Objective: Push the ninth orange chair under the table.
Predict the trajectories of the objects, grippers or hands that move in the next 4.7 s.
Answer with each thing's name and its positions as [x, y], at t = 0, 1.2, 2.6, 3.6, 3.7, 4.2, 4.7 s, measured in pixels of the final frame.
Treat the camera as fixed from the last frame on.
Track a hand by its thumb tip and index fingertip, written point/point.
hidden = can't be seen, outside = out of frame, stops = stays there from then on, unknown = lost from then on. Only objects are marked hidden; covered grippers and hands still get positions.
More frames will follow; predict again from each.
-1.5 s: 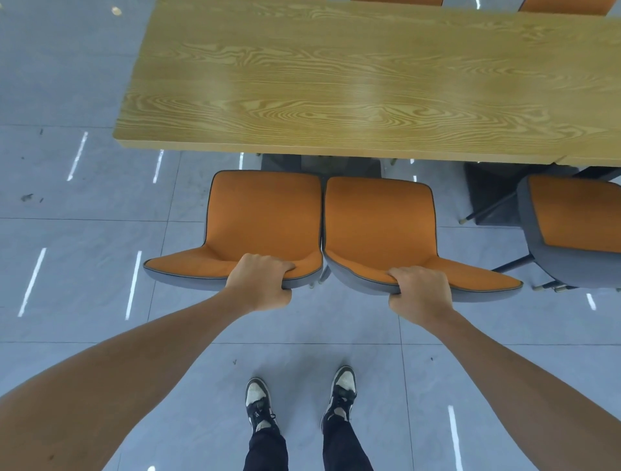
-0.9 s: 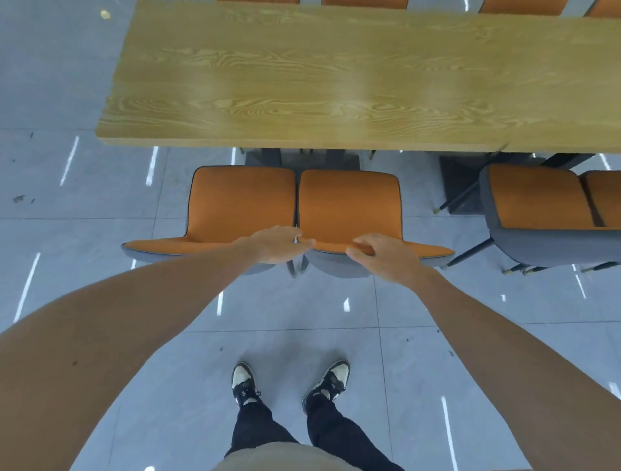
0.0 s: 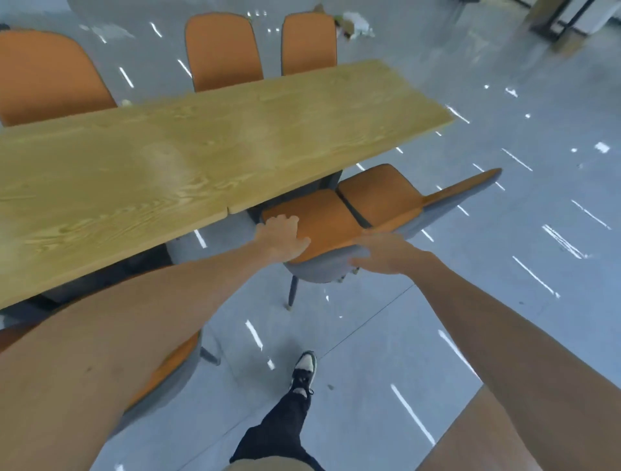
orange chair with grey back: [318, 235] [327, 230] [349, 226] [358, 221] [360, 220] [372, 210] [372, 175]
orange chair with grey back: [398, 201] [423, 185] [426, 183] [425, 184] [425, 185] [427, 182] [394, 59]
left hand: [308, 236]/[293, 226] [421, 226]/[408, 219] [425, 223]/[423, 223] [423, 227]/[423, 227] [423, 226]/[422, 226] [443, 200]/[431, 217] [474, 163]/[451, 165]
right hand: [350, 257]/[354, 244] [468, 201]/[456, 192] [475, 200]/[461, 200] [476, 199]/[471, 199] [475, 200]/[469, 199] [467, 185]/[473, 191] [499, 152]/[486, 154]

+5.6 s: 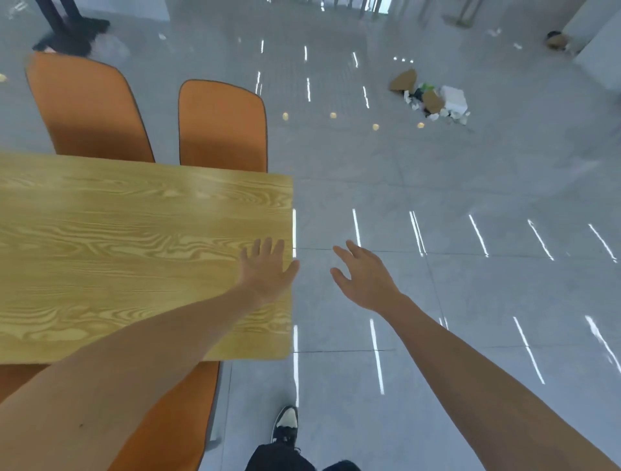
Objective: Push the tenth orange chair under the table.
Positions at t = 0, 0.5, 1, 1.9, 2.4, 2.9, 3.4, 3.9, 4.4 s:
orange chair with grey back: [223, 126] [223, 126] [223, 126] [223, 126] [223, 126] [223, 126] [207, 129] [198, 119] [194, 116]
orange chair with grey back: [89, 109] [89, 109] [89, 109] [89, 109] [89, 109] [89, 109] [98, 124] [103, 125] [105, 141]
left hand: [295, 261]/[279, 240] [303, 182]/[286, 186] [273, 120]/[261, 127] [182, 63]/[180, 75] [134, 63]/[123, 79] [154, 71]/[162, 91] [200, 91]/[199, 95] [189, 84]/[187, 85] [180, 83]/[179, 84]
right hand: [334, 270]/[338, 247] [335, 174]/[332, 163] [295, 105]/[288, 106] [184, 48]/[164, 51] [122, 49]/[94, 48] [124, 74]/[111, 89] [113, 74]/[114, 86] [117, 66]/[115, 64] [121, 72]/[120, 71]

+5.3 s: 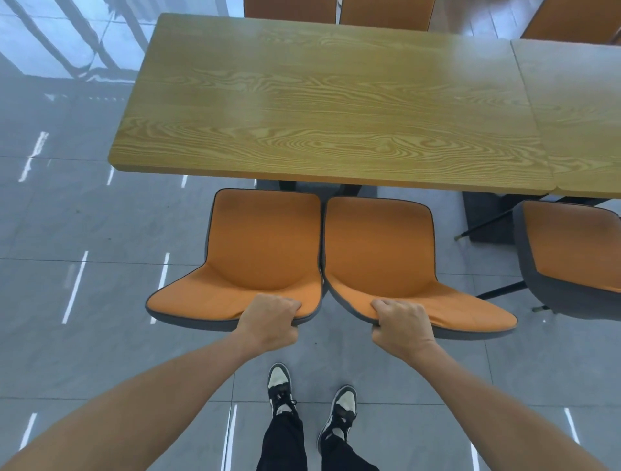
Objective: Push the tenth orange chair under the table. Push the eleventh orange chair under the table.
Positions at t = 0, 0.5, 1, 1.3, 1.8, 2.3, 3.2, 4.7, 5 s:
orange chair with grey back: [254, 257] [256, 260] [274, 250] [274, 250] hidden hidden hidden hidden hidden
orange chair with grey back: [390, 264] [389, 263] [598, 266] stops
orange chair with grey back: [574, 254] [574, 254] [574, 254] [574, 254] [574, 254] [574, 254] [575, 265] [599, 278] [600, 275]
left hand: [283, 325]/[281, 321] [285, 326]/[282, 320] [367, 293]/[344, 289] [489, 297]/[472, 275] outside outside outside outside outside
right hand: [387, 335]/[387, 327] [377, 326]/[378, 317] [417, 323]/[420, 298] [559, 337]/[555, 319] outside outside outside outside outside

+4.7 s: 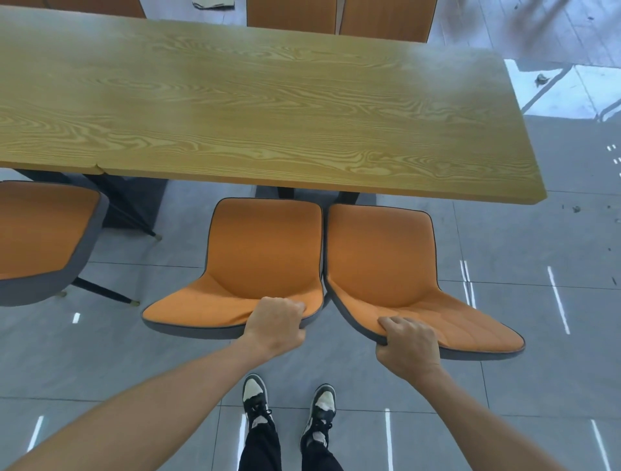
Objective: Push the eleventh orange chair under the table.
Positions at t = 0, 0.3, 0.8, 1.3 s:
left hand: [294, 323]/[288, 322] [295, 323]/[290, 323] [295, 328]/[289, 324] [319, 312]/[299, 304]
right hand: [395, 358]/[395, 349] [395, 361]/[394, 352] [393, 357]/[392, 348] [359, 328]/[369, 315]

